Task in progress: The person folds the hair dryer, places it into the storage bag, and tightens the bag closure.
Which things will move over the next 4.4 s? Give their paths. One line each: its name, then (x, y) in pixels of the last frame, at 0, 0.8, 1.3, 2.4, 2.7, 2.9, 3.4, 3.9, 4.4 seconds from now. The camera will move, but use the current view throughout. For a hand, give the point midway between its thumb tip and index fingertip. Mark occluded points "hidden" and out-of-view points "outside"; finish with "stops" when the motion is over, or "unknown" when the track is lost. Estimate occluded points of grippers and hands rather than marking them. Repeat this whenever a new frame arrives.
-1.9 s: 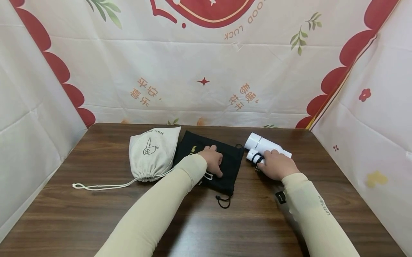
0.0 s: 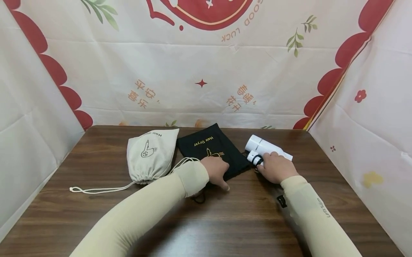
black drawstring storage bag: (211, 153) (206, 148) (206, 148) (205, 148) stops
white folding hair dryer: (267, 153) (267, 152) (267, 153) (267, 153) (268, 152) (267, 152) (253, 154) (237, 161) (231, 163)
left hand: (232, 179) (216, 165) (216, 160) (214, 155) (215, 156) (214, 154) (216, 148) (218, 145) (217, 144)
right hand: (268, 164) (269, 165) (271, 174) (273, 173) (273, 172) (274, 172) (264, 176) (249, 182) (244, 184)

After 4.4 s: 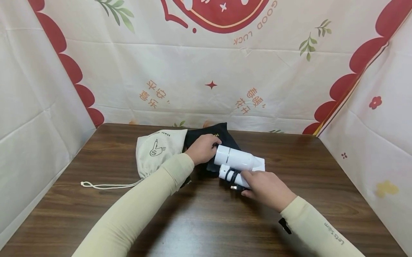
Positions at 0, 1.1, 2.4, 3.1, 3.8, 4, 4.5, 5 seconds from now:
white folding hair dryer: (239, 166) (235, 166) (235, 162) (236, 158) (236, 158) (235, 158) (234, 158) (234, 155)
left hand: (225, 146) (227, 147) (235, 152) (236, 151) (233, 152) (232, 153) (228, 151) (230, 150)
right hand: (251, 188) (241, 187) (232, 176) (228, 170) (231, 174) (231, 173) (231, 173) (229, 167)

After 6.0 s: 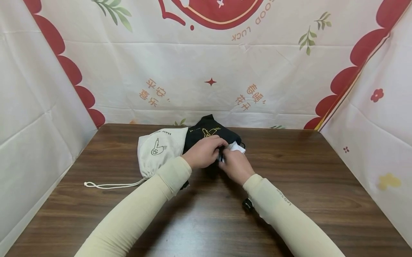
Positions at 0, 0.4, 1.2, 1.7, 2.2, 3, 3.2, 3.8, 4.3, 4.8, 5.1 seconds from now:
white folding hair dryer: (234, 149) (233, 145) (230, 139) (230, 141) hidden hidden hidden hidden hidden hidden hidden
left hand: (229, 148) (228, 147) (230, 146) (229, 147) (224, 149) (229, 161) (228, 163) (226, 167) (219, 166) (219, 169) (215, 162)
right hand: (228, 161) (227, 159) (224, 154) (222, 155) (231, 158) (236, 143) (238, 145) (246, 151) (246, 156) (244, 161) (244, 161)

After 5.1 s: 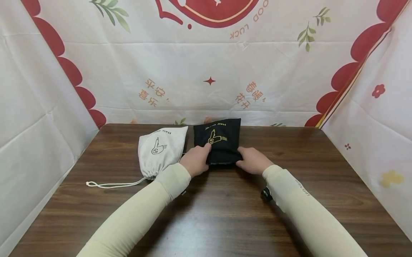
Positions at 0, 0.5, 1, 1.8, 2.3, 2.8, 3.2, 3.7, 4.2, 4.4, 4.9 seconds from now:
black drawstring storage bag: (217, 144) (219, 146) (220, 148) (221, 153) (220, 153) stops
left hand: (215, 161) (208, 158) (206, 161) (179, 187) (178, 189) (181, 190) (183, 191) (172, 189) (158, 180) (153, 179) (143, 181)
right hand: (244, 159) (246, 162) (251, 170) (256, 176) (264, 177) (267, 182) (270, 186) (274, 183) (279, 180) (283, 179) (293, 179)

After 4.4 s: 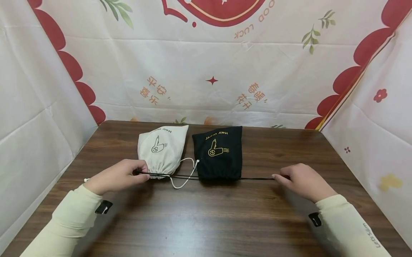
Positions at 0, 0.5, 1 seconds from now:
left hand: (153, 178) (142, 180) (137, 182)
right hand: (283, 181) (293, 181) (300, 181)

